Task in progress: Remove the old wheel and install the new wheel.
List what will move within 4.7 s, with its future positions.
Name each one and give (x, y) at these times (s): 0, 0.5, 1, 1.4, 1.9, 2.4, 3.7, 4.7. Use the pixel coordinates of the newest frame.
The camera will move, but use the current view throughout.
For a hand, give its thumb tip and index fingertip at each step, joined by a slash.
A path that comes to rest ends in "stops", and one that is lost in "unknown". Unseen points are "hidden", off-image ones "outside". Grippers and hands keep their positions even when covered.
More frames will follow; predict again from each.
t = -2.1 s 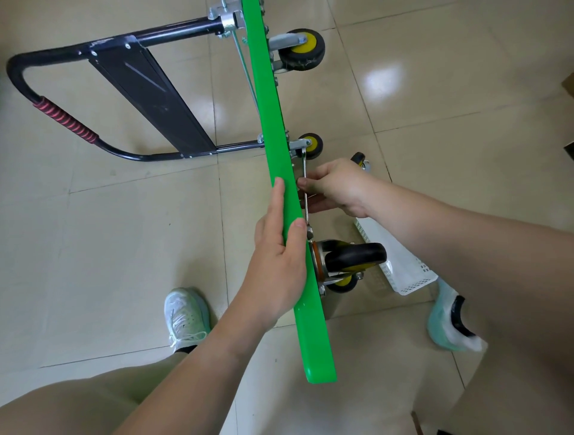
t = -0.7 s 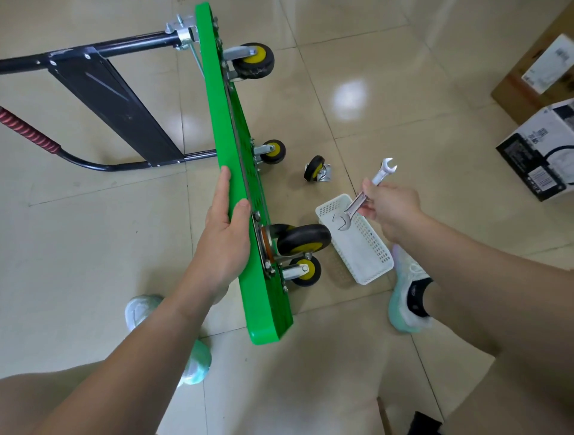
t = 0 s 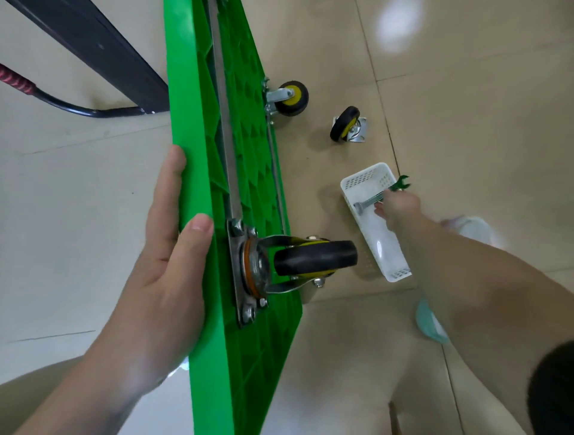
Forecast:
silver open-end wrench: (381, 195) (368, 193) stops
small steel nut: (248, 313) (248, 313) (247, 315) (247, 317) (246, 319) (246, 321) (246, 330) (244, 338)
right hand: (384, 195)/(382, 196) (384, 199)/(384, 202) (278, 308)/(285, 338) (244, 294)/(261, 331) (244, 316)/(248, 302) (245, 316)/(251, 310) (245, 333)/(249, 308) (248, 322)/(253, 306)

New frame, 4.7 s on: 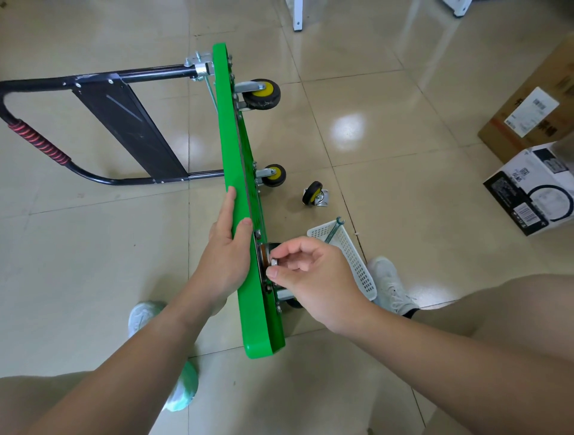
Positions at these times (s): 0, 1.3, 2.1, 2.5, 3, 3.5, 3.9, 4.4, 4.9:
small steel nut: (274, 262) (341, 292) (339, 286) stops
right hand: (268, 273)/(273, 259) (335, 292)/(339, 290) (265, 293)/(265, 291) (269, 286)/(265, 289) (266, 288)/(264, 293) (266, 286)/(261, 288) stops

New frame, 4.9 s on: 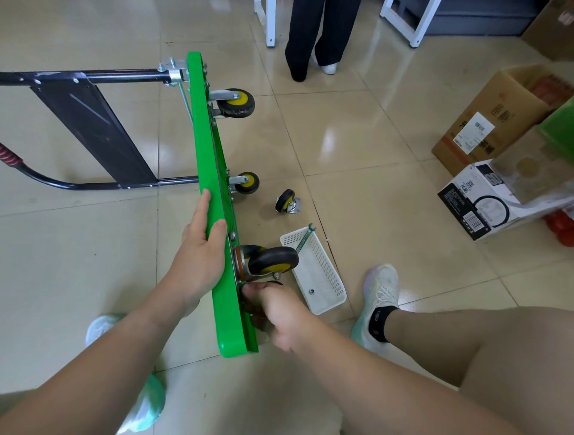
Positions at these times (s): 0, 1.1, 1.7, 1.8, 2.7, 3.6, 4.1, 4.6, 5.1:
small steel nut: (245, 290) (320, 310) (317, 291) stops
small steel nut: (232, 236) (232, 236) (232, 236) (232, 236) (232, 232) (232, 231) (232, 228) (232, 226) (283, 210)
right hand: (239, 292)/(236, 290) (319, 295)/(319, 299) (309, 247)/(307, 247) (292, 221)/(290, 224) (231, 238)/(230, 229) (232, 243)/(230, 229) (230, 241)/(229, 229) (229, 239)/(229, 229) (283, 220)/(285, 214)

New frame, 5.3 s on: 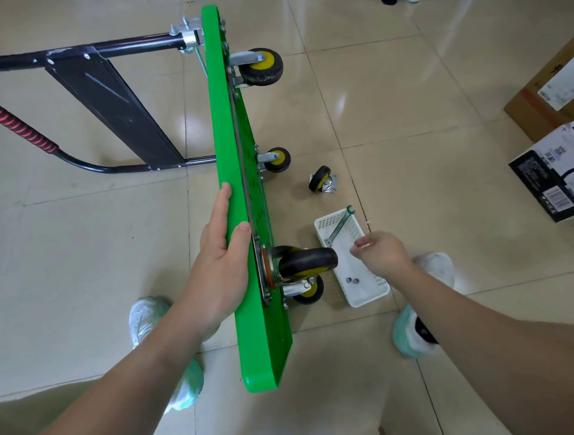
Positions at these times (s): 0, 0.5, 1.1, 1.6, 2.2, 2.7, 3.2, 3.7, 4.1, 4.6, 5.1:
small steel nut: (355, 245) (368, 284) stops
small steel nut: hidden hidden (269, 243) (264, 244) (263, 244) (264, 243) (263, 245) (263, 244) (263, 245) (266, 246) (263, 221)
left hand: (242, 220)/(224, 175) (239, 222)/(223, 177) (242, 218)/(231, 172) (243, 221)/(232, 169) (242, 222)/(231, 168) (241, 222)/(231, 169) (243, 221)/(232, 170) (242, 221)/(231, 170) (240, 216)/(230, 170) (248, 218)/(231, 167) (244, 185)/(226, 135)
right hand: (351, 247)/(356, 245) (349, 258)/(351, 256) (263, 229)/(291, 248) (257, 242)/(260, 241) (257, 246)/(263, 243) (256, 239)/(271, 249) (260, 247)/(262, 244) (260, 245)/(266, 247) (258, 250)/(262, 249) (262, 250)/(260, 249) (262, 225)/(257, 227)

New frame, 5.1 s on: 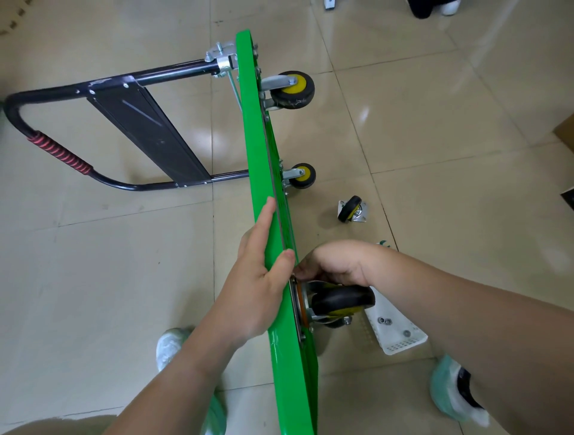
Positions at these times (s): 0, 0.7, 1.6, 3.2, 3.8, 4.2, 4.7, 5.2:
black and yellow swivel caster: (335, 300) (335, 300) (335, 300) (326, 229) (332, 237) stops
black and yellow swivel caster: (352, 210) (352, 210) (352, 210) (352, 210) (352, 200) (355, 199) (359, 196) (386, 298)
small steel nut: (299, 274) (359, 245) (373, 286) (373, 286) (373, 286) (373, 286) (373, 286) hidden
left hand: (286, 249)/(268, 196) (293, 214)/(276, 156) (291, 213)/(274, 159) (289, 211)/(283, 159) unknown
right hand: (299, 279)/(293, 282) (362, 244)/(358, 240) (370, 239)/(365, 225) (329, 230)/(331, 230) (336, 193)/(361, 200) unknown

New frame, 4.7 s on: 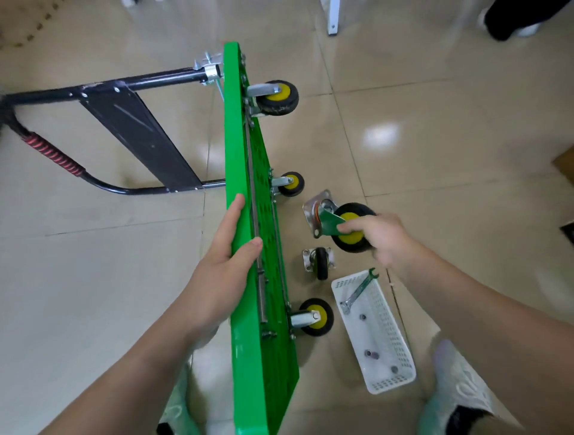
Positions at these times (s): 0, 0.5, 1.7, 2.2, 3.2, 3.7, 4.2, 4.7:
black and yellow swivel caster: (343, 223) (357, 376) (282, 407) (281, 394) (275, 389) (273, 387) (272, 387) (279, 386)
left hand: (260, 238)/(245, 187) (247, 299)/(227, 225) (243, 368)/(212, 271) (244, 353)/(218, 269) (234, 345)/(220, 274) (235, 340)/(217, 275) (231, 342)/(214, 277) (234, 337)/(220, 272)
right hand: (333, 227)/(351, 220) (360, 399)/(350, 339) (296, 430)/(273, 376) (297, 412)/(265, 356) (293, 398)/(262, 353) (287, 401)/(261, 355) (288, 400)/(259, 352) (291, 402)/(264, 348)

